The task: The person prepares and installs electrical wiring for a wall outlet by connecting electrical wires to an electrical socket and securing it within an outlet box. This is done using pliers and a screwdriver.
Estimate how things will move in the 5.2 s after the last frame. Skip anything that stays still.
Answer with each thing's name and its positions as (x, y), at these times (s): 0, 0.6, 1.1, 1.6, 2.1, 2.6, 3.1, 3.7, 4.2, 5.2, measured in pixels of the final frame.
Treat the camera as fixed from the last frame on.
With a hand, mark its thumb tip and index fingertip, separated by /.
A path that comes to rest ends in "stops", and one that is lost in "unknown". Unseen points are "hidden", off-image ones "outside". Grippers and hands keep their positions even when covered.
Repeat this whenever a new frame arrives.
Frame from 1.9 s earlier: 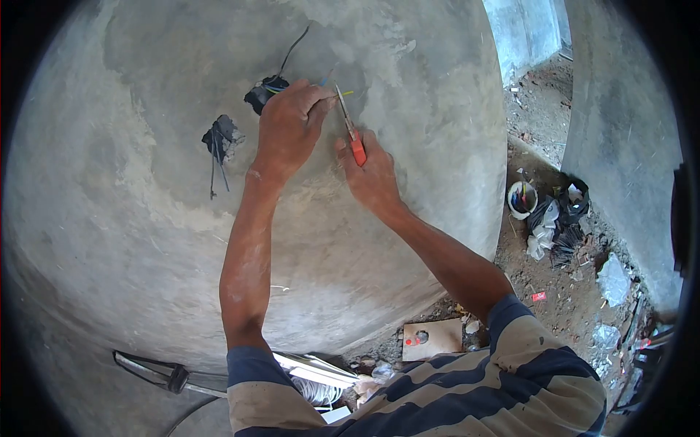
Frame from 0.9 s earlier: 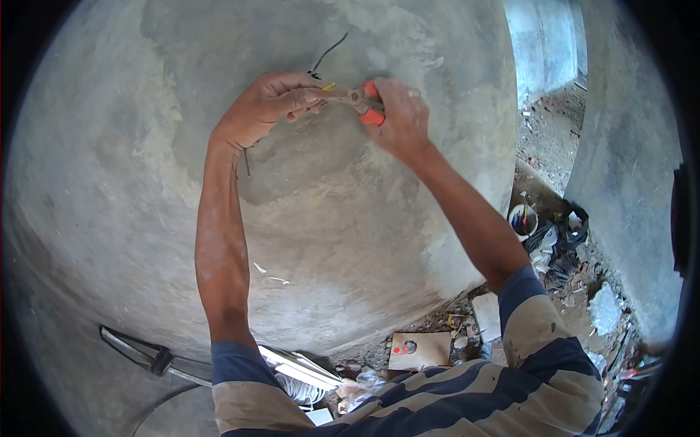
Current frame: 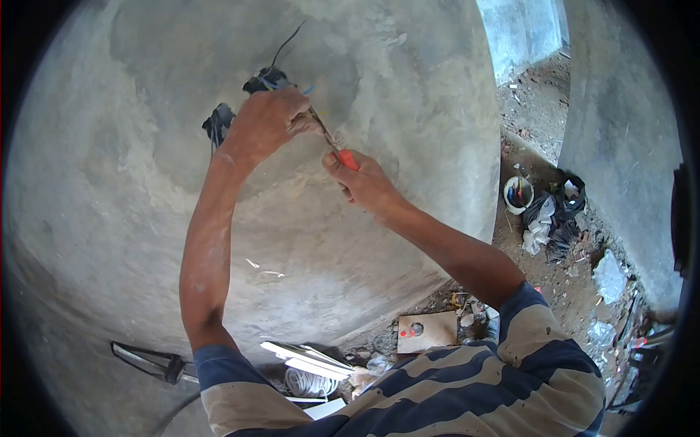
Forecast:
red-handled pliers: (336, 147) (429, 173) (347, 130) (344, 127) (351, 121) (343, 116) (345, 117) (345, 117) (359, 104) (335, 64)
yellow-green wire: (308, 114) (273, 96) (321, 97) (314, 101) (293, 117) stops
left hand: (313, 129)/(297, 113) (310, 131)/(305, 115) (315, 102)/(322, 94) (314, 108)/(318, 94) (299, 101)/(301, 93) (295, 105)/(296, 103) (296, 104)/(298, 103) (296, 104)/(297, 104) (297, 104)/(299, 101) (286, 47)/(295, 45)
right hand: (325, 158)/(331, 175) (416, 175)/(413, 184) (334, 142)/(342, 146) (332, 135)/(341, 146) (338, 129)/(342, 140) (329, 127)/(339, 139) (331, 127)/(345, 142) (333, 129)/(346, 143) (344, 112)/(350, 129) (321, 78)/(333, 94)

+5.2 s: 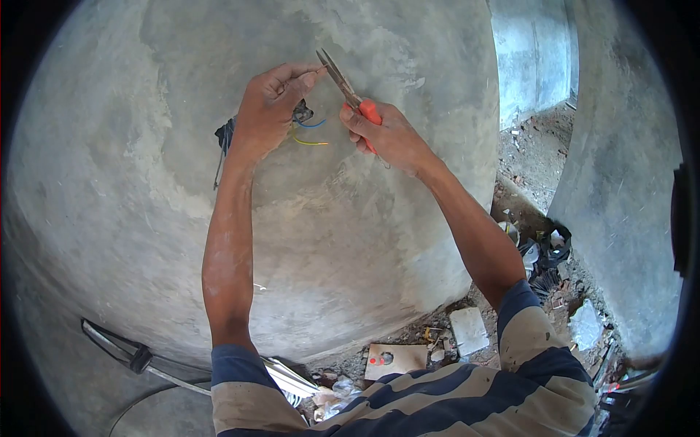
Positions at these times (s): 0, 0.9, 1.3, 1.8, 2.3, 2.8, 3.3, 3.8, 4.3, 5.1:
red-handled pliers: (354, 101) (404, 127) (487, 326) (487, 323) (544, 294) (564, 302) (570, 331) (523, 257) (505, 239) (505, 239)
left hand: (314, 76)/(321, 74) (302, 80)/(300, 70) (447, 321)/(448, 307) (455, 338)/(455, 336) (536, 314)/(532, 307) (568, 308)/(563, 307) (531, 304)/(526, 304) (515, 313)/(501, 313) (507, 304)/(496, 302) (505, 296)/(493, 301)
right hand: (340, 113)/(347, 128) (388, 128)/(377, 144) (485, 315)/(471, 325) (490, 308)/(475, 316) (556, 279)/(541, 287) (578, 284)/(569, 292) (569, 320)/(569, 332) (523, 251)/(526, 248) (539, 228)/(541, 227) (539, 239)/(539, 239)

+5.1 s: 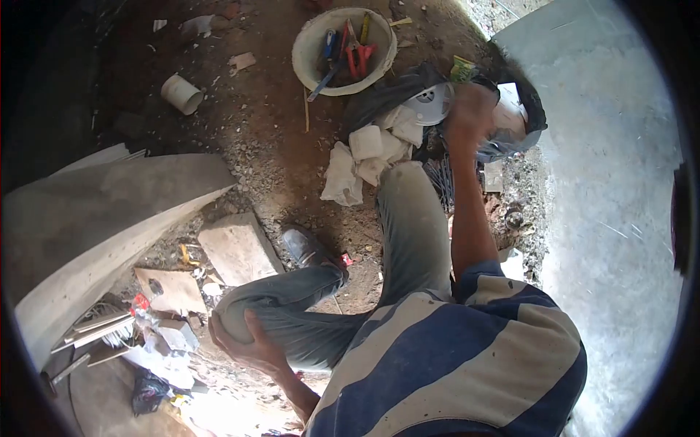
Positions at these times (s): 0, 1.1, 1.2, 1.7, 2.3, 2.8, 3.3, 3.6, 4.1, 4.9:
white socket in clear plastic wrapper: hidden (220, 257) (217, 270) (213, 281) (222, 280) (196, 292) (194, 263) (188, 240) (179, 259) (194, 265)
left hand: (247, 309)/(214, 314) (157, 274)/(193, 194) (156, 284)/(191, 200) (161, 288)/(192, 214) (174, 288)/(207, 214) (144, 303)/(175, 223) (196, 261)/(176, 222) (188, 267)/(159, 228) (180, 257)/(166, 225) (146, 258)/(167, 223)
right hand: (462, 91)/(461, 90) (268, 244)/(251, 223) (251, 246)/(231, 219) (227, 273)/(209, 263) (221, 263)/(210, 249) (217, 281)/(196, 266) (223, 263)/(228, 247) (217, 229)/(213, 187) (226, 223)/(222, 199) (226, 281)/(216, 252)

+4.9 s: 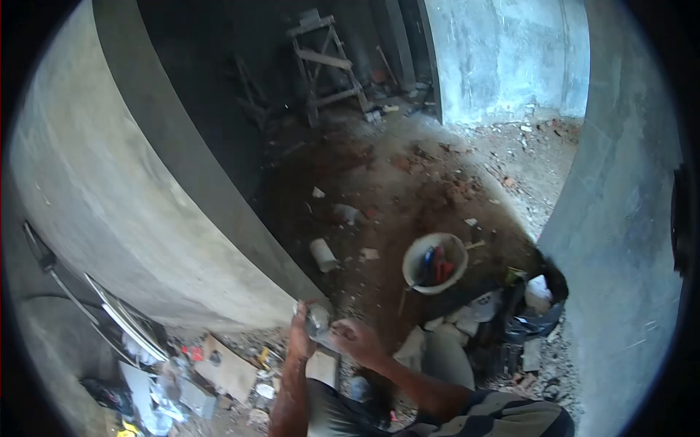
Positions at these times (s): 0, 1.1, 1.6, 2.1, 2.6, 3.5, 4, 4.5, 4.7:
white socket in clear plastic wrapper: (319, 324) (333, 314) (330, 311) (332, 313) (340, 309) (340, 313) (344, 320) (355, 320) (354, 321)
left hand: (297, 304)/(314, 301) (314, 298)/(326, 295) (303, 302)/(311, 295) (306, 299)/(320, 293) (317, 300)/(332, 291) (305, 300)/(324, 298) (307, 300)/(329, 312) (327, 298)/(336, 313) (322, 295)/(334, 312)
right hand: (336, 336)/(336, 325) (340, 304)/(344, 305) (350, 304)/(353, 306) (353, 299)/(355, 286) (354, 296)/(355, 294) (352, 321)/(348, 313) (355, 322)/(354, 317) (359, 319)/(356, 312) (366, 319)/(361, 305)

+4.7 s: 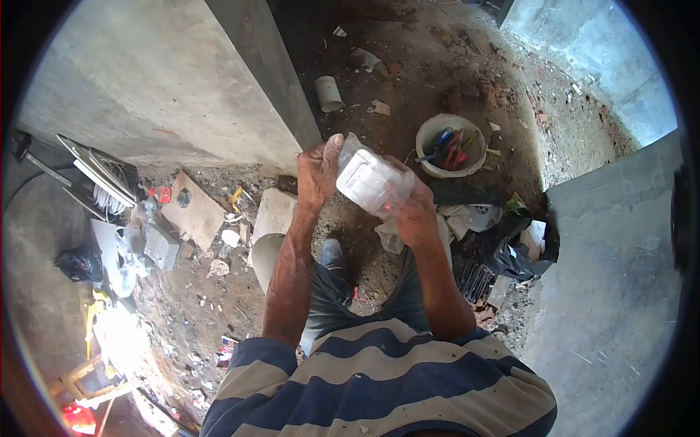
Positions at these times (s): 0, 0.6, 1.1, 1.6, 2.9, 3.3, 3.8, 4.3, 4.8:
white socket in clear plastic wrapper: (370, 181) (364, 200) (352, 211) (378, 178) (391, 178) (388, 172) (379, 157) (379, 158) (380, 166)
left hand: (339, 136)/(344, 161) (356, 154)/(359, 174) (319, 128)/(332, 146) (336, 142)/(364, 156) (383, 175)/(385, 167) (391, 190)/(390, 180) (387, 174)/(382, 163) (376, 163)/(371, 157) (395, 183)/(393, 170)
right hand: (391, 185)/(384, 164) (380, 206)/(376, 196) (372, 226)/(379, 222) (406, 185)/(392, 185) (394, 192)/(403, 182) (399, 183)/(402, 181) (397, 167)/(399, 172) (386, 170)/(390, 166) (398, 175)/(399, 180)

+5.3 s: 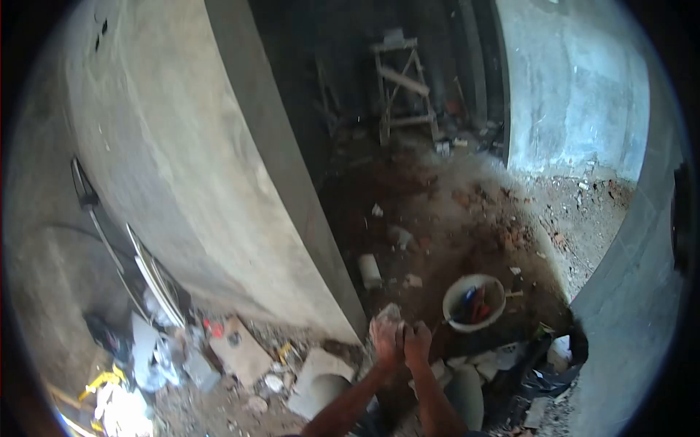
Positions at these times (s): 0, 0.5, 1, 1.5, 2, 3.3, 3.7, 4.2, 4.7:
white socket in clear plastic wrapper: (392, 321) (388, 312) (397, 312) (402, 323) (409, 325) (418, 345) (401, 339) (418, 349) (420, 337)
left hand: (401, 330)/(398, 325) (399, 323)/(399, 322) (390, 312)/(393, 312) (404, 318)/(402, 318) (411, 329)/(410, 322) (414, 325)/(416, 327) (383, 320)/(403, 325) (407, 324)/(421, 327) (405, 324)/(419, 321)
right hand: (407, 328)/(409, 329) (404, 323)/(404, 324) (403, 320)/(405, 316) (406, 330)/(407, 331) (418, 328)/(419, 330) (430, 337)/(427, 342) (459, 338)/(457, 345) (437, 334)/(436, 345) (451, 324)/(446, 321)

